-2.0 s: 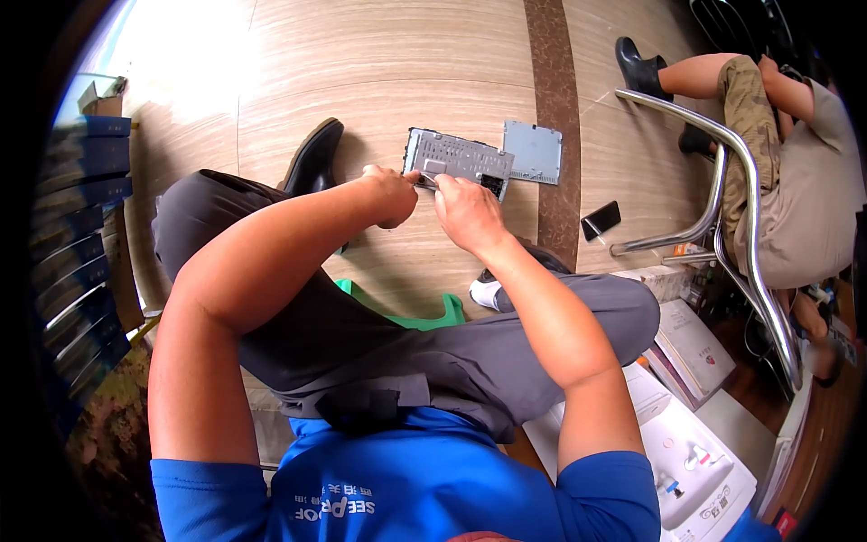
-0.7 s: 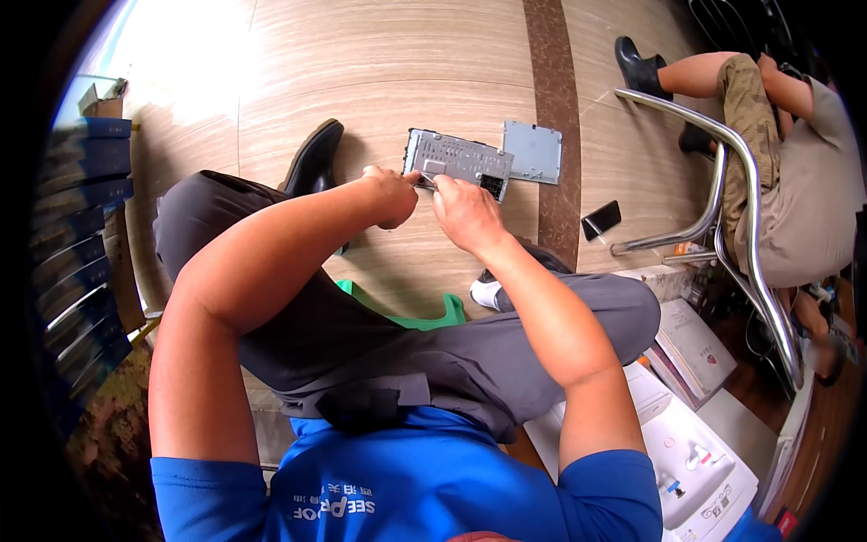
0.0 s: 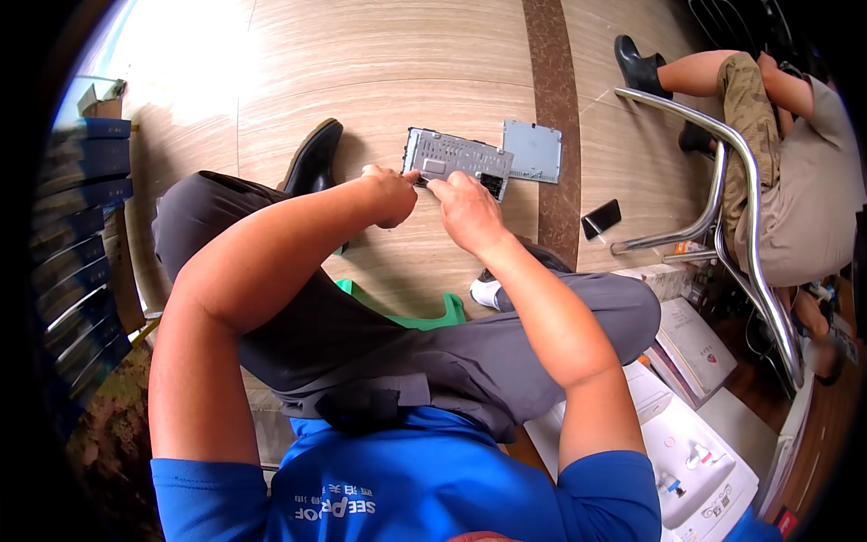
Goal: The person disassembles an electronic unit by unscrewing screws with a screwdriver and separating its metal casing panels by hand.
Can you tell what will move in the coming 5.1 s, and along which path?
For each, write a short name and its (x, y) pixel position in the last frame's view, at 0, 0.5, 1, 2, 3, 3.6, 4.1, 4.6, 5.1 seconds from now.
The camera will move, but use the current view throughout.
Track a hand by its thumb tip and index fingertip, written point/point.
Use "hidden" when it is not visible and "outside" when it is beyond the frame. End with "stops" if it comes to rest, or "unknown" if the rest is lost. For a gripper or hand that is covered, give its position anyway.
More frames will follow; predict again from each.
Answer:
green-handled screwdriver: (428, 182) (462, 155) (552, 146) (575, 159) (674, 110) (664, 120) (641, 111) (545, 190) (540, 160)
left hand: (395, 223)/(403, 202) (403, 187)/(408, 186) (423, 171)/(414, 168) (428, 172)/(422, 172) (652, 63)/(637, 71) (636, 81)/(624, 84) (608, 85)/(588, 71) (483, 77)/(470, 44) (427, 107)/(425, 79)
right hand: (446, 198)/(434, 186) (476, 174)/(468, 160) (556, 162)/(551, 136) (576, 166)/(572, 157) (672, 113)/(665, 99) (652, 89)/(635, 83) (630, 85)/(614, 89) (525, 185)/(525, 192) (526, 163)/(529, 165)

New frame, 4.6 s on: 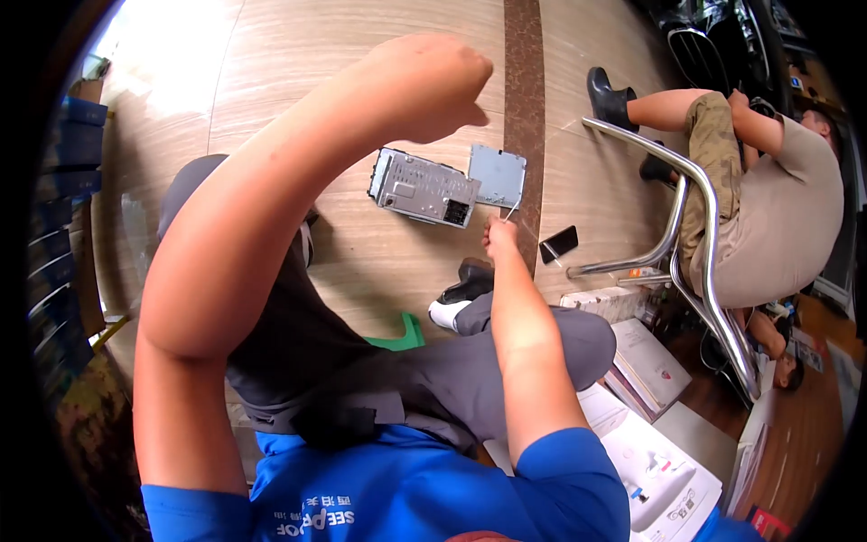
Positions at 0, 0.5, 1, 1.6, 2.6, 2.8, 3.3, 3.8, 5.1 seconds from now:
green-handled screwdriver: (508, 217) (504, 186) (527, 184) (515, 220) (463, 227) (462, 223) (455, 223) stops
left hand: (473, 117)/(465, 81) (413, 139)/(414, 108) (420, 143)/(418, 113) (407, 184)/(411, 144) (360, 258)/(369, 227) (362, 256)/(371, 225) (369, 253)/(377, 226) stops
right hand: (489, 210)/(488, 217) (490, 188)/(492, 190) (515, 185)/(516, 186) (514, 229)/(511, 211) (461, 230)/(464, 224) (461, 226)/(464, 219) (453, 226)/(462, 224) (450, 226)/(460, 223) (451, 225)/(455, 214)

